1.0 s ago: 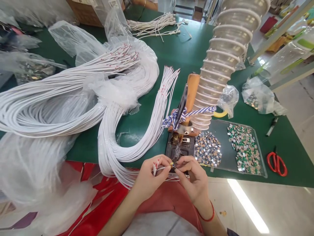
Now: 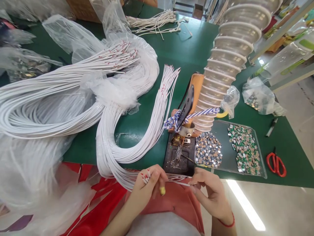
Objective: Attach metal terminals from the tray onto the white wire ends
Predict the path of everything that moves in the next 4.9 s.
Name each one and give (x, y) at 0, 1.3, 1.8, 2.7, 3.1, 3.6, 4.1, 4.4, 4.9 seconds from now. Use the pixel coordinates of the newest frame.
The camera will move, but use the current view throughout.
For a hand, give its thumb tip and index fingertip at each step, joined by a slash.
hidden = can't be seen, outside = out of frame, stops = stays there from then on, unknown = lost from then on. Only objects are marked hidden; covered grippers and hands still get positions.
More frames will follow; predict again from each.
bunch of white wires: (147, 178) (163, 174) (166, 174) (162, 173) (163, 177) (163, 178) (166, 194) (162, 192) (162, 189)
left hand: (162, 167)/(166, 182) (166, 175)/(167, 185) (167, 176)/(171, 181) (164, 174)/(169, 180) (170, 178)/(171, 184) (170, 179)/(171, 189) (184, 203)/(173, 201) (179, 196)/(169, 200) (178, 188)/(174, 197)
right hand: (190, 185)/(189, 188) (167, 190)/(162, 195) (168, 190)/(164, 194) (162, 201)/(155, 200) (162, 199)/(152, 201) (164, 202)/(160, 208) (178, 192)/(177, 199) (177, 193)/(175, 196) (180, 185)/(181, 196)

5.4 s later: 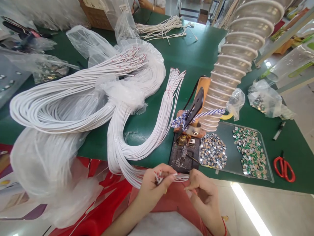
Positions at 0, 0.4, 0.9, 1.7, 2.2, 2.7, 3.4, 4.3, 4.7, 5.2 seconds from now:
bunch of white wires: (159, 178) (163, 184) (162, 184) (158, 168) (159, 170) (158, 182) (160, 179) (164, 169) stops
small metal terminal: hidden hidden hidden hidden (207, 148) (188, 175) (181, 179) (186, 170) (182, 165) (183, 165)
left hand: (177, 175)/(176, 179) (179, 183)/(178, 191) (179, 181)/(182, 186) (173, 165)/(176, 168) (175, 168)/(178, 171) (180, 184)/(181, 189) (175, 178)/(176, 186) (174, 166)/(175, 174) stops
right hand: (186, 185)/(187, 196) (181, 183)/(182, 191) (183, 183)/(181, 191) (206, 150)/(205, 150) (211, 148)/(209, 151) (188, 175)/(188, 181) (182, 181)/(180, 182) (189, 168)/(189, 175) (186, 165)/(186, 172) (189, 166)/(191, 173)

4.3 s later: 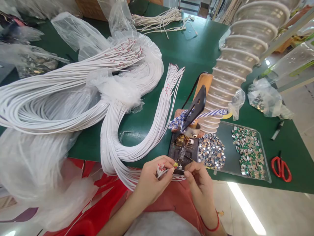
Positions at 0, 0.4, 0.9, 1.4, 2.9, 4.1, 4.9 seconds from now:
small metal terminal: (184, 172) (180, 166) (181, 167) (179, 167) stops

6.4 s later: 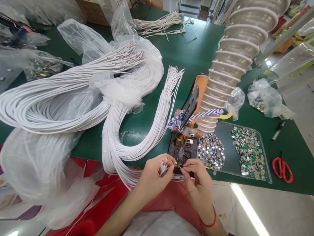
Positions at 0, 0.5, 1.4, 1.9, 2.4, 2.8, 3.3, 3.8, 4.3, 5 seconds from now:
bunch of white wires: (163, 168) (163, 167) (161, 168) (161, 175) (164, 178) (173, 185) (174, 192) (168, 189) (160, 181) (160, 174)
small metal terminal: (179, 167) (178, 166) (177, 168) (178, 172) (184, 180) hidden hidden hidden hidden hidden
left hand: (171, 164)/(171, 174) (170, 164)/(171, 173) (170, 167)/(170, 175) (171, 172)/(170, 181) (175, 171)/(178, 180) (183, 182)/(181, 198) (186, 193)/(198, 193) (180, 184)/(173, 200) (177, 179)/(176, 187) (179, 172)/(179, 177)
right hand: (184, 169)/(183, 174) (182, 169)/(180, 173) (180, 171)/(179, 176) (184, 173)/(183, 177) (185, 180)/(184, 183) (183, 185)/(182, 185) (182, 184)/(178, 189) (181, 181)/(181, 188) (181, 180)/(179, 186) (189, 173)/(187, 181)

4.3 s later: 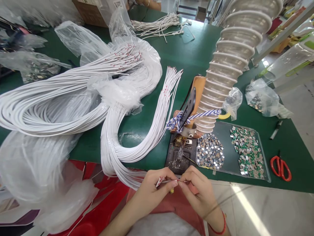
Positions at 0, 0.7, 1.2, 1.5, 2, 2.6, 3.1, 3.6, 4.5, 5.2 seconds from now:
bunch of white wires: (160, 182) (160, 175) (159, 170) (159, 172) (160, 172) (159, 172) (160, 173) (159, 172) stops
small metal terminal: hidden hidden hidden (218, 149) (193, 171) (180, 174) (177, 173) (179, 171) (178, 170) (179, 167)
left hand: (177, 180)/(176, 188) (179, 172)/(179, 178) (177, 168)/(176, 174) (176, 170)/(178, 176) (176, 170)/(178, 177) (175, 170)/(176, 179) (175, 171)/(175, 179) (176, 170)/(177, 177) (174, 168)/(174, 178) (172, 165)/(174, 174)
right hand: (181, 180)/(179, 186) (188, 173)/(187, 182) (216, 145)/(215, 148) (219, 149)/(219, 151) (196, 170)/(196, 174) (183, 174)/(181, 179) (179, 172)/(178, 177) (181, 170)/(180, 174) (181, 170)/(178, 174) (183, 166)/(185, 173)

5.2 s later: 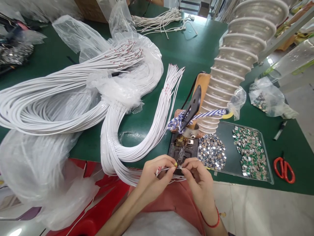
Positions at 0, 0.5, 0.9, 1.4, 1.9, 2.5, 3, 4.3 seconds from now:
right hand: (184, 167)/(186, 174) (181, 169)/(184, 175) (182, 169)/(183, 174) (183, 170)/(185, 177) (182, 171)/(183, 176) (182, 173)/(185, 180) (181, 173)/(183, 180) (180, 168)/(183, 178)

